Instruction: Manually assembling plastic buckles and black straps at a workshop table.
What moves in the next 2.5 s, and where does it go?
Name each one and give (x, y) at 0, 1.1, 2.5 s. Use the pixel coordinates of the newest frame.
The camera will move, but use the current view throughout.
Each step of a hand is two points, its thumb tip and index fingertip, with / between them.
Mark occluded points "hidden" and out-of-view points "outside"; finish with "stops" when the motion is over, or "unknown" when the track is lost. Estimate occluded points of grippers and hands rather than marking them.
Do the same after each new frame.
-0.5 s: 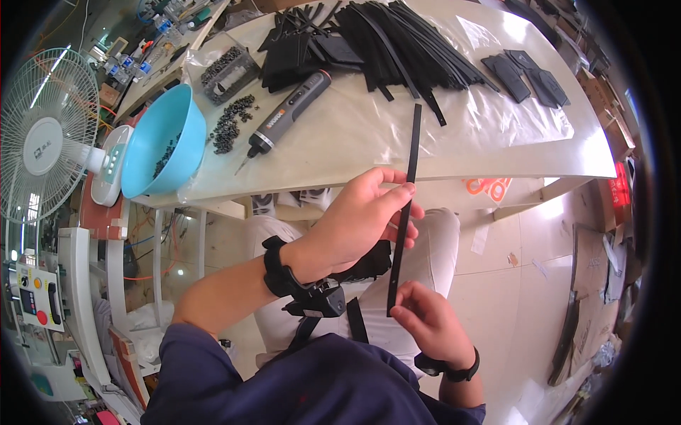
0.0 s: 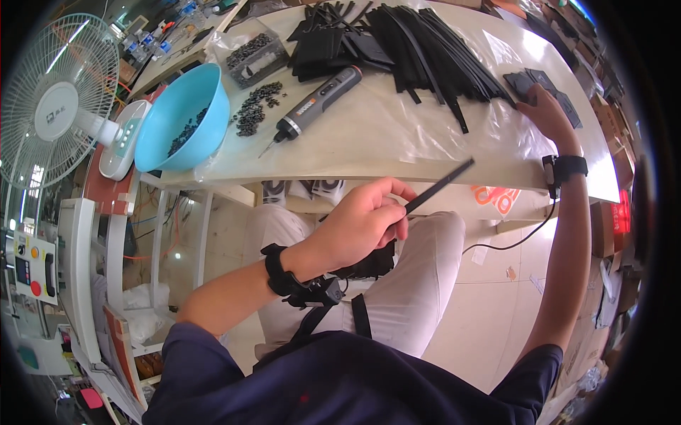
long black strap: (411, 206) (373, 262) hidden
flat black pouch piece: (522, 87) (373, 277) (347, 271)
left hand: (403, 203)/(412, 204) (361, 264)/(354, 290) (342, 265)/(345, 278)
right hand: (522, 98)/(531, 91) (414, 293)/(384, 247) (377, 295)/(356, 251)

